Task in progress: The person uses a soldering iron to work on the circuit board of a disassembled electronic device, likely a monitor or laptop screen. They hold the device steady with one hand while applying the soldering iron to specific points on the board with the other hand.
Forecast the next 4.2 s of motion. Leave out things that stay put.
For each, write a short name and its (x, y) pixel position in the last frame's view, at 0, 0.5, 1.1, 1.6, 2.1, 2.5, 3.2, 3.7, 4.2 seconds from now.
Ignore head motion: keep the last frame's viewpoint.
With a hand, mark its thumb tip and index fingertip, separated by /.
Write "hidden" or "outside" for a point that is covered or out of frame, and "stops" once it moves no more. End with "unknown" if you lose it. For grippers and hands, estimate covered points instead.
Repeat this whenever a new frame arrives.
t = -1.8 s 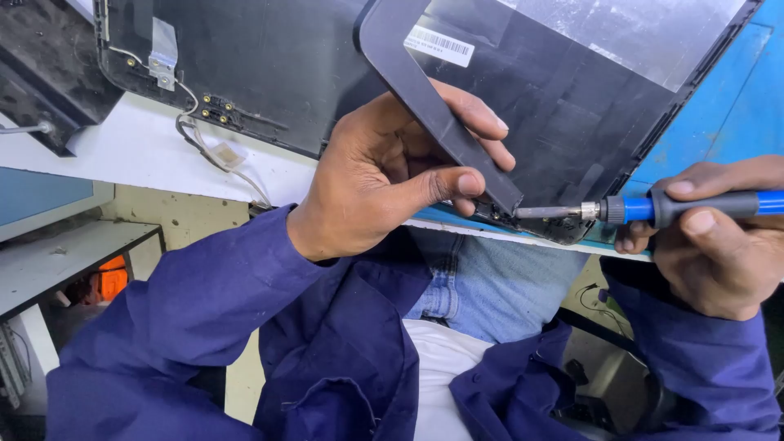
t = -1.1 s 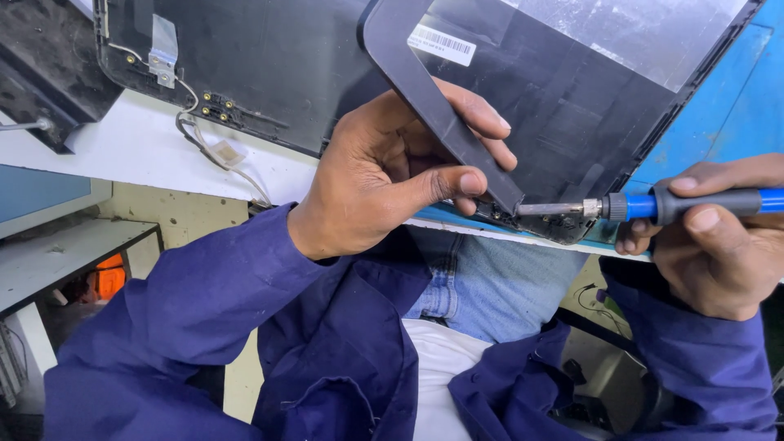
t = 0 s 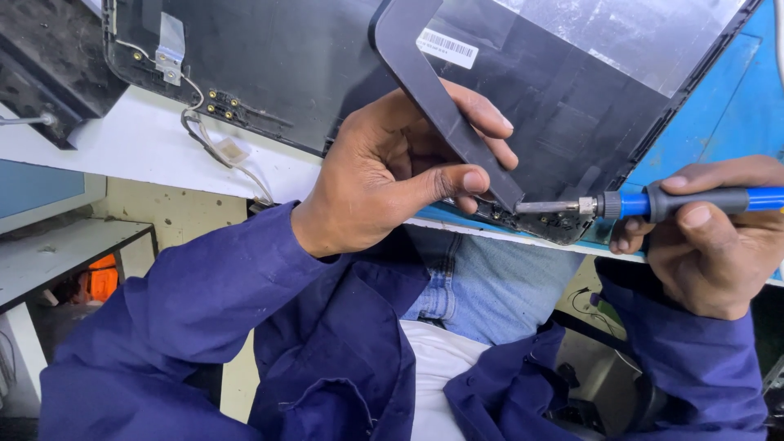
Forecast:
blue soldering iron: (686, 202) (688, 205) (688, 206) (690, 202) (692, 199) (709, 197) (698, 203) stops
black L-shaped plastic piece: (431, 96) (430, 97) (431, 98) (431, 97) (432, 99) (443, 112) (457, 141) stops
left hand: (490, 178)/(497, 132) (488, 180)/(498, 134) (490, 181)/(500, 135) (489, 181)/(499, 134) (491, 182)/(498, 136) (498, 197)/(506, 148) (501, 206)/(510, 165) (502, 210)/(511, 167) (503, 213)/(513, 170)
right hand: (684, 211)/(672, 186) (689, 212)/(675, 190) (687, 212)/(675, 191) (689, 207)/(675, 186) (684, 206)/(680, 184) (701, 197)/(692, 180) (690, 203)/(675, 181) stops

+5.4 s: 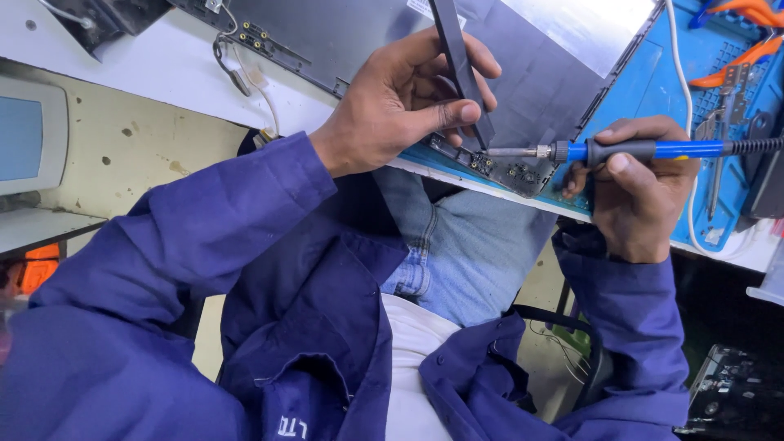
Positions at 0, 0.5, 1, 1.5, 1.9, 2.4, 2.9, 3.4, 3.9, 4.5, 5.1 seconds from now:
blue soldering iron: (617, 151) (628, 149) (624, 140) (621, 142) (628, 140) (627, 140) (627, 142) (656, 154) (664, 213) (616, 163) (613, 161)
black L-shaped plastic piece: (456, 51) (453, 50) (454, 49) (454, 49) (454, 48) (452, 46) (451, 47) (443, 34) (438, 34) (433, 52) (434, 52)
left hand: (485, 111)/(491, 77) (482, 110)/(489, 76) (482, 111)/(488, 76) (482, 110)/(488, 77) (482, 110)/(489, 76) (481, 111)/(489, 76) (482, 113)/(488, 76) (478, 111)/(488, 72) (475, 114)/(487, 70) (468, 123)/(481, 83) (467, 122)/(481, 82)
right hand: (606, 156)/(610, 141) (620, 148)/(616, 136) (621, 132)/(611, 130) (614, 137)/(605, 130) (623, 135)/(612, 130) (624, 137)/(615, 130) (627, 139)/(616, 131) (667, 150)/(644, 147) (677, 213)/(648, 203) (623, 149)/(606, 158) (624, 147)/(599, 156)

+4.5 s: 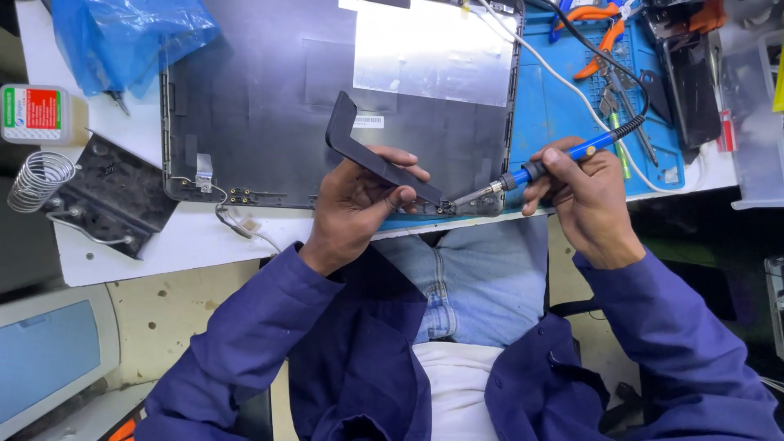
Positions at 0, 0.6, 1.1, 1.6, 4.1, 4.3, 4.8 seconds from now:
blue soldering iron: (546, 164) (543, 164) (542, 165) (544, 163) (597, 165) (603, 166) (581, 156)
black L-shaped plastic piece: (368, 158) (368, 157) (367, 157) (367, 157) hidden hidden (375, 143)
right hand: (545, 153)/(538, 163) (544, 152)/(533, 164) (544, 155)/(530, 165) (546, 153)/(529, 165) (620, 152)/(568, 172) (623, 156)/(573, 175) (580, 143)/(573, 157)

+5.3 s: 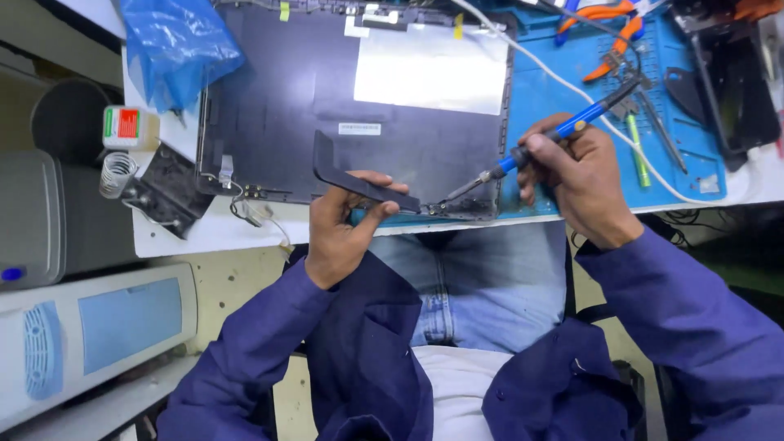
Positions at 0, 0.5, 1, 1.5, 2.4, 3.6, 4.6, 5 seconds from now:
blue soldering iron: (539, 143) (517, 152) (512, 153) (513, 155) (512, 156) (534, 157) (517, 160) (516, 158)
black L-shaped plastic piece: (354, 184) (353, 193) (346, 182) (346, 183) (344, 181) (334, 175) stops
left hand: (397, 203)/(386, 183) (397, 210)/(384, 192) (389, 204)/(374, 184) (390, 205)/(375, 184) (390, 205)/(375, 185) (381, 200)/(364, 181) stops
right hand: (529, 139)/(524, 147) (510, 147)/(504, 151) (504, 149)/(500, 151) (504, 150)/(502, 155) (505, 149)/(502, 152) (533, 158)/(529, 152) (506, 152)/(517, 150) (506, 151)/(516, 151)

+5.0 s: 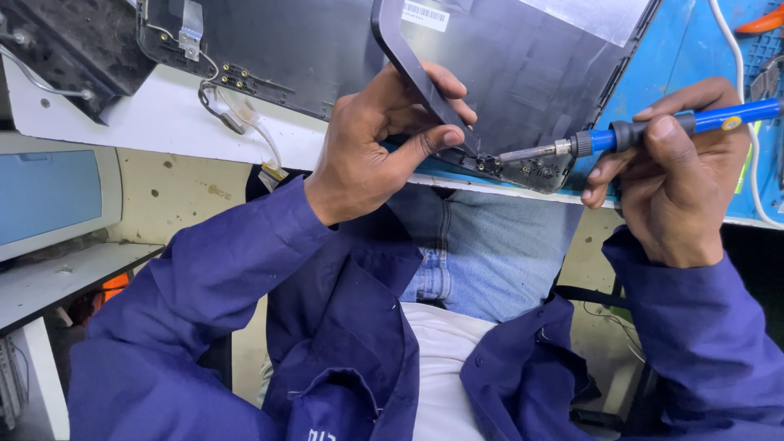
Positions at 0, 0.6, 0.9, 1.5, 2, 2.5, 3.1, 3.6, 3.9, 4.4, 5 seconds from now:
blue soldering iron: (650, 131) (648, 129) (647, 129) (647, 130) (662, 129) (661, 136) (654, 144) (652, 145) (656, 147) (657, 148) (673, 133)
left hand: (463, 131)/(455, 94) (463, 131)/(455, 94) (464, 131)/(456, 94) (465, 131)/(457, 93) (463, 130)/(455, 92) (455, 119)/(443, 80) stops
right hand: (652, 117)/(648, 120) (654, 118)/(648, 118) (652, 119)/(647, 117) (654, 123)/(648, 117) (652, 134)/(664, 120) (647, 136)/(653, 127) (639, 145)/(646, 134) (636, 152)/(643, 137) (639, 151)/(649, 141) (638, 152)/(646, 140) (669, 131)/(660, 122)

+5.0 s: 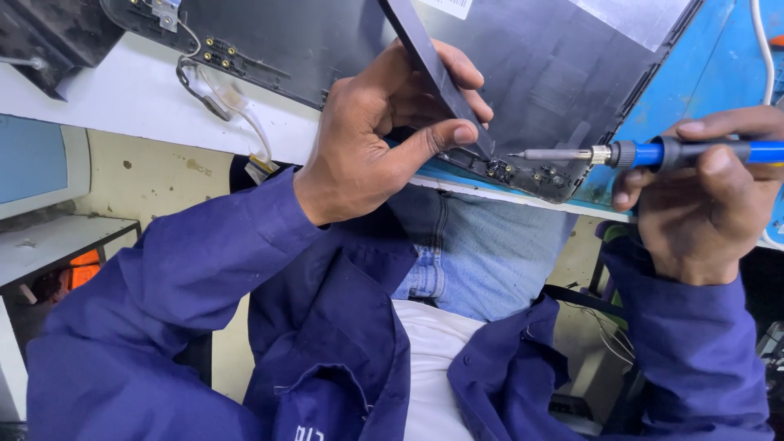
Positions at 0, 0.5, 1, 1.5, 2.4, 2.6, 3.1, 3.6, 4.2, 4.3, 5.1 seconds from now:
blue soldering iron: (701, 153) (681, 144) (675, 147) (671, 147) (683, 147) (678, 155) (677, 161) (671, 164) (682, 157) stops
right hand: (699, 152)/(687, 139) (684, 131)/(670, 137) (675, 146)/(664, 135) (672, 145)/(662, 136) (677, 137)/(674, 131) (661, 154)/(669, 141) (657, 162)/(666, 147) (654, 170)/(661, 155) (668, 151)/(673, 146) stops

